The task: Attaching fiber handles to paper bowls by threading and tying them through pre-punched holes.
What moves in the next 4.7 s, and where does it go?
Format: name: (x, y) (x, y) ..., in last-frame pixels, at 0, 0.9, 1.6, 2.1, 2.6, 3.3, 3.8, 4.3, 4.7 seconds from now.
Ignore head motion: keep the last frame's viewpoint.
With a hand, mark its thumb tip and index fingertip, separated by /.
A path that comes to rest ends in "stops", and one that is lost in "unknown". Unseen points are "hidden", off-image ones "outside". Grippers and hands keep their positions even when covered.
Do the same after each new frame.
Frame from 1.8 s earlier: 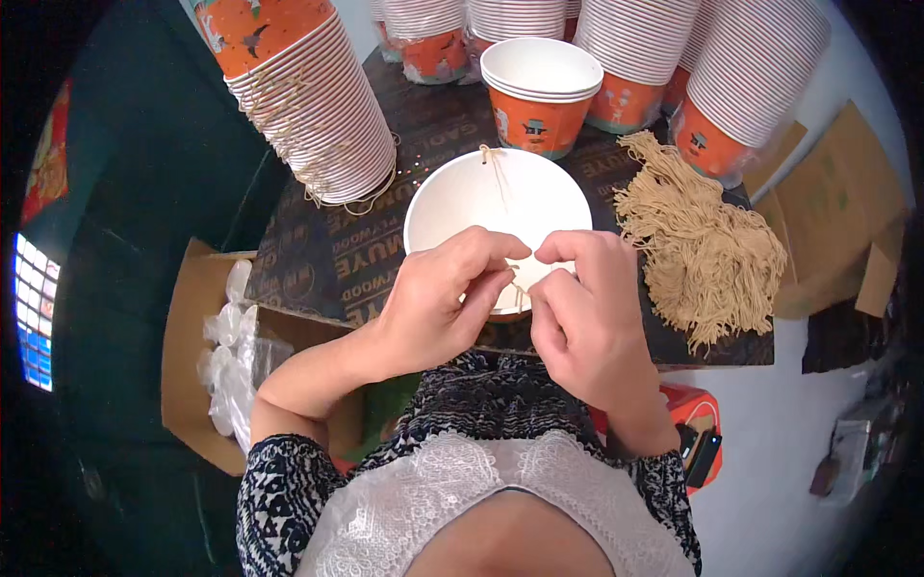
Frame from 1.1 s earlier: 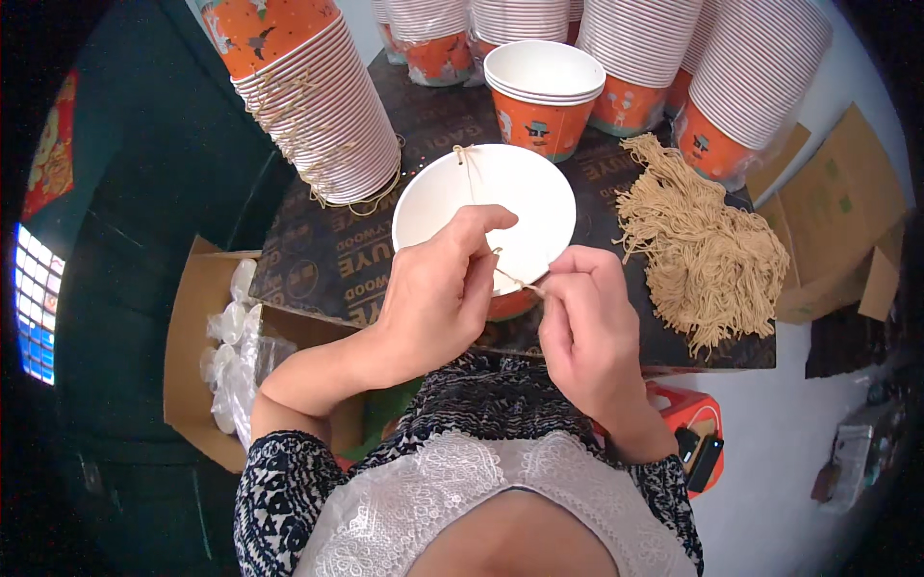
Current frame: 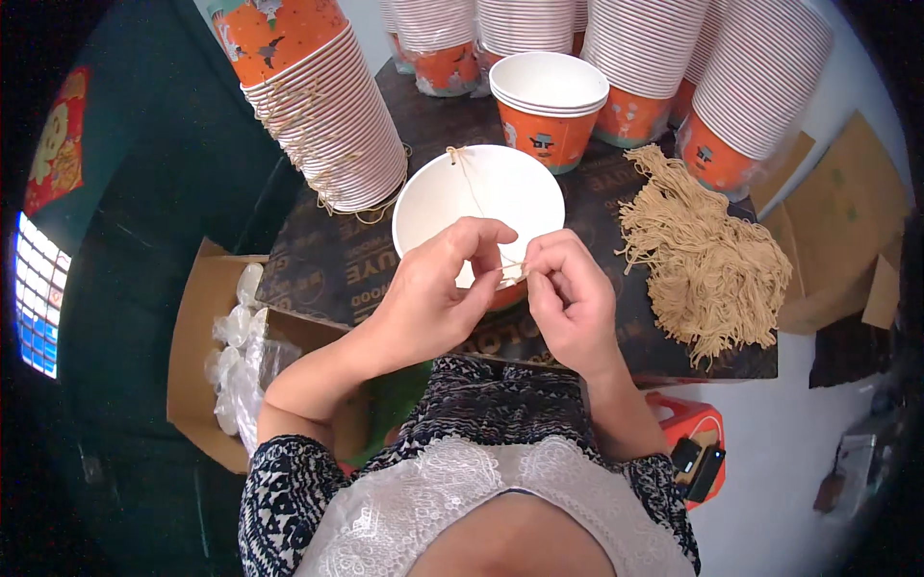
orange paper bowl: (478, 213) (478, 219) (483, 220) (487, 222) (485, 220) (488, 222) (492, 222) (511, 227) (298, 237)
tan fiber string: (510, 267) (513, 248) (519, 254) (521, 254) (523, 252) (527, 258) (559, 249) (544, 255) (344, 339)
left hand: (495, 274)/(512, 234) (505, 293)/(503, 283) (506, 283)/(509, 273) (505, 287)/(511, 274) (503, 298)/(510, 280) (501, 294)/(511, 288) (482, 288)/(483, 285) (453, 235)/(429, 232) (218, 223)/(225, 226)
right hand: (527, 280)/(534, 273) (529, 277)/(538, 266) (523, 291)/(526, 283) (528, 291)/(529, 292) (529, 292)/(529, 289) (528, 299)/(532, 298) (563, 283)/(570, 292) (512, 335)/(513, 330) (605, 308)/(598, 292)

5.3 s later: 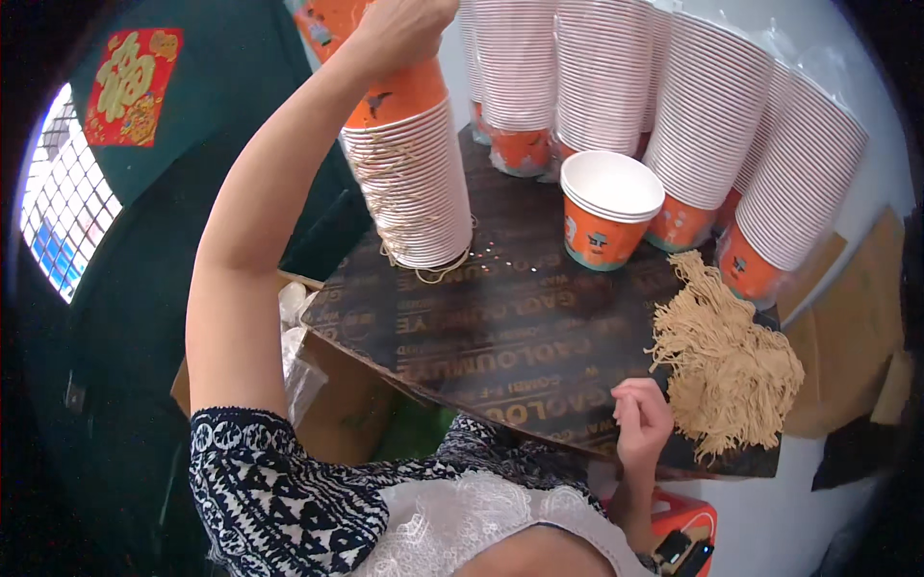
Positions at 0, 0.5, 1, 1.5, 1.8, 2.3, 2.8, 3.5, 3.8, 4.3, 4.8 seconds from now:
orange paper bowl: (344, 29) (382, 63) stops
orange paper bowl: (608, 224) (608, 224) (603, 239) (615, 308) (624, 315) (546, 366) (561, 353) (610, 309) (582, 289) (566, 284) (594, 257)
orange paper bowl: (611, 212) (611, 212) (615, 225) (631, 301) (609, 281) (478, 337) (450, 318) (515, 294) (435, 261) (435, 283) (437, 305)
orange paper bowl: (612, 183) (612, 183) (606, 189) (618, 252) (599, 262) (469, 332) (395, 297) (436, 269) (351, 245) (364, 261) (379, 280)
left hand: (430, 25)/(429, 12) (545, 176)/(546, 171) (583, 226)/(591, 220) (618, 307)/(613, 296) (577, 295)/(575, 292) (437, 382)/(447, 379) (379, 338)/(391, 337) (423, 308)/(436, 302) (346, 278)/(362, 271) (361, 291)/(375, 289) (372, 304)/(383, 303)
right hand: (627, 397)/(617, 396) (612, 397)/(606, 396) (609, 399)/(603, 398) (632, 365)/(645, 345) (599, 359)/(681, 313) (577, 436)/(621, 340) (596, 405)/(641, 323) (566, 377)/(546, 356) (596, 339)/(602, 294) (550, 320)/(514, 247) (607, 274)/(614, 257)

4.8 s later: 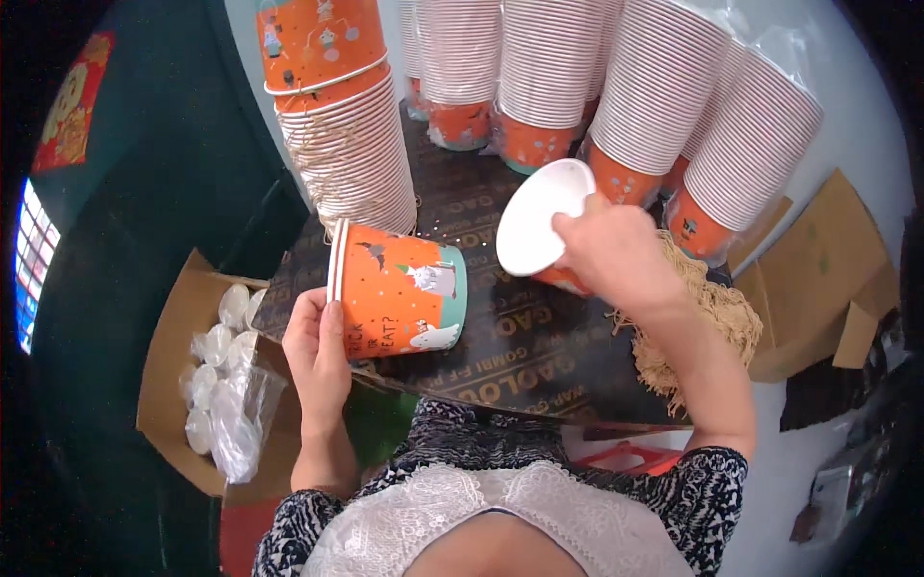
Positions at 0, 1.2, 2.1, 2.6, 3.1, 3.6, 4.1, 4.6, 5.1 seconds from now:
orange paper bowl: (556, 228) (579, 196) stops
orange paper bowl: (400, 293) (480, 314) (518, 330) (527, 326) (521, 331) (527, 300) (556, 287) (571, 291) (539, 312)
orange paper bowl: (335, 274) (438, 304) (457, 345) (484, 352) (490, 375) (482, 360) (438, 155) (490, 119) (488, 148)
left hand: (329, 300)/(341, 297) (460, 361)/(461, 351) (416, 322)/(435, 299) (457, 289)/(452, 274) (439, 321)/(438, 315) (417, 322)/(419, 317) (353, 186)/(345, 136) (450, 110)/(418, 91) (452, 137)/(416, 124)
right hand: (567, 244)/(573, 227) (468, 378)/(475, 337) (484, 418)/(481, 416) (495, 358)/(490, 289) (513, 360)/(486, 313) (535, 334)/(523, 281) (588, 316)/(603, 263) (633, 289)/(617, 295) (602, 259)/(584, 264)

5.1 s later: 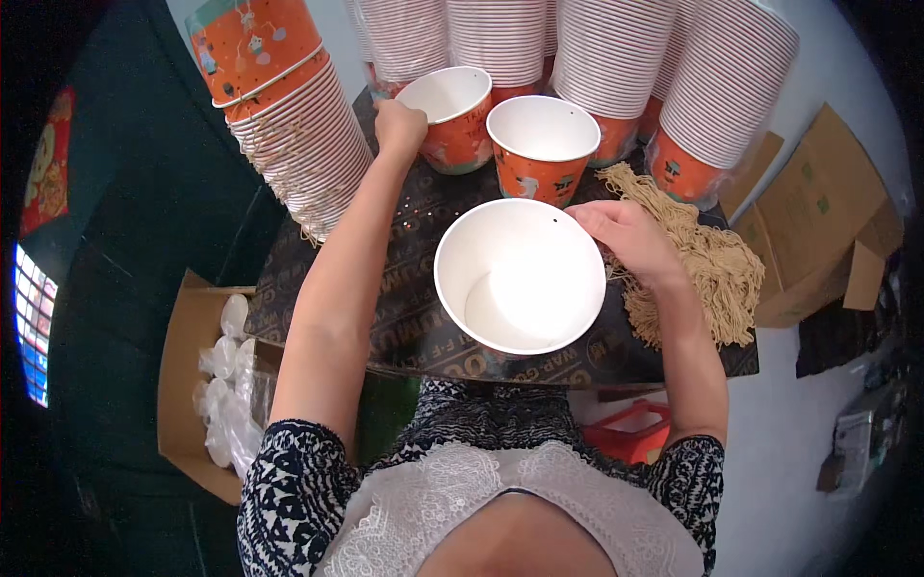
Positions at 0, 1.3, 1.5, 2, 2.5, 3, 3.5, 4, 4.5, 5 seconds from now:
orange paper bowl: (520, 277) (470, 257) (463, 253) (465, 252) (465, 252) (465, 252) (465, 252) (465, 252) (463, 246) (447, 241)
orange paper bowl: (448, 118) (426, 126) stops
tan fiber string: hidden (598, 274) (596, 292) (597, 326) (577, 338) (523, 334) (522, 320) (511, 304) (507, 299) (524, 294)
left hand: (411, 114)/(374, 107) (442, 326)/(450, 316) (451, 317)/(459, 306) (490, 356)/(508, 325) (479, 350)/(475, 351) (446, 334)/(442, 349) (447, 338)/(443, 354) (457, 264)/(482, 239) (497, 294)/(491, 296) (501, 255)/(483, 258)
right hand: (575, 213)/(559, 221) (587, 295)/(586, 292) (553, 320)/(546, 314) (515, 355)/(509, 353) (489, 370)/(489, 368) (517, 343)/(527, 351) (518, 323)/(524, 336) (503, 311)/(516, 322) (506, 301)/(515, 312) (536, 309)/(544, 305)

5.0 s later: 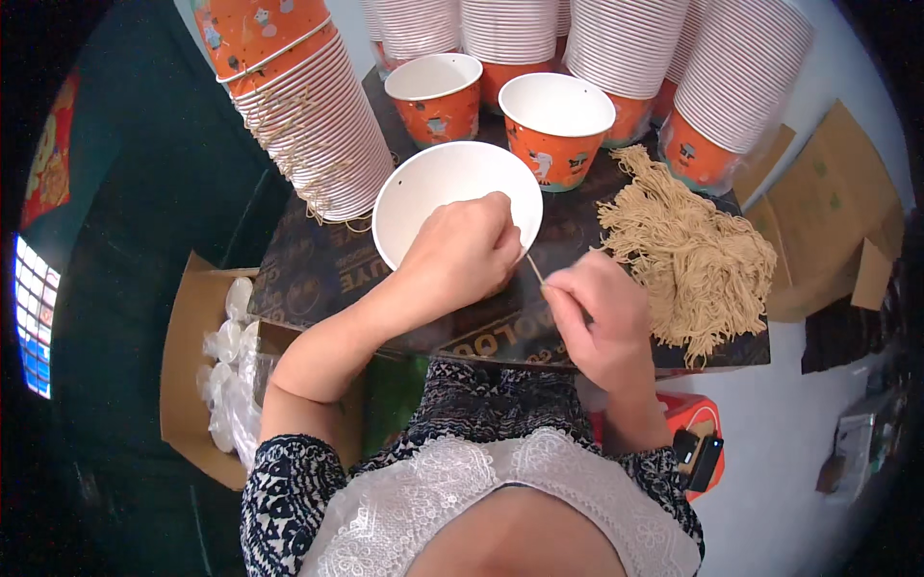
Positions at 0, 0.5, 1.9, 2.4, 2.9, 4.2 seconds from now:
orange paper bowl: (458, 216) (460, 233) (465, 233) (469, 234) (470, 237) (474, 223)
tan fiber string: (537, 271) (534, 243) (535, 232) (537, 240) (535, 244) (519, 248)
left hand: (513, 231)/(495, 234) (528, 243)/(512, 255) (531, 253)/(525, 250) (535, 246)/(526, 246) (523, 258)/(517, 251) (498, 271)/(504, 262)
right hand: (549, 287)/(558, 282) (551, 230)/(541, 227) (556, 243)/(557, 226) (548, 247)/(554, 240) (545, 260)/(549, 252) (529, 252)/(521, 245)

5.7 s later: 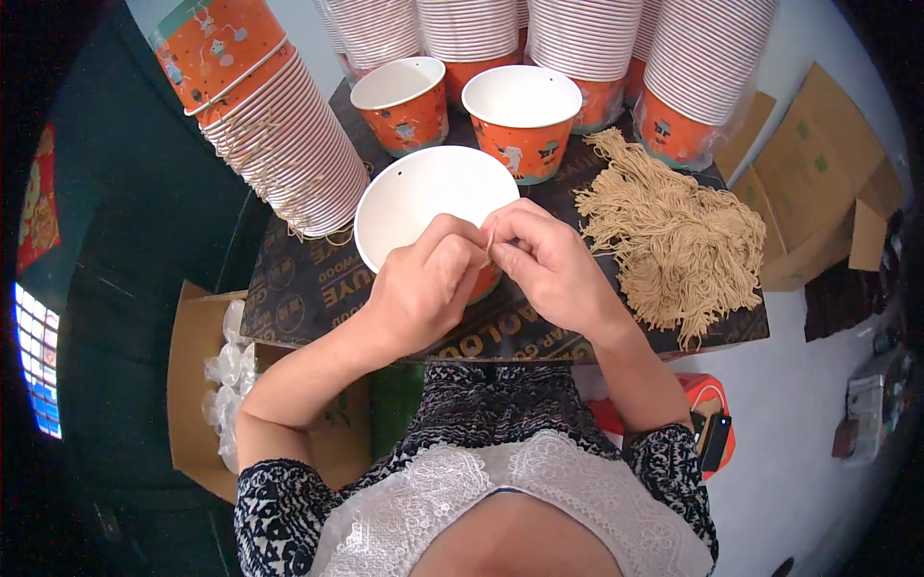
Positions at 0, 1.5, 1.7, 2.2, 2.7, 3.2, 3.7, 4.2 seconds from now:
tan fiber string: (489, 241) (493, 245) (489, 253) stops
left hand: (474, 263)/(476, 255) (463, 239)/(462, 235) (463, 252)/(465, 243) (469, 270)/(469, 258) (470, 263)/(468, 257) (473, 252)/(474, 246) (460, 255)/(468, 241) (453, 271)/(477, 250)
right hand: (499, 248)/(495, 249) (498, 269)/(499, 256) (500, 259)/(502, 249) (495, 252)/(502, 250) stops

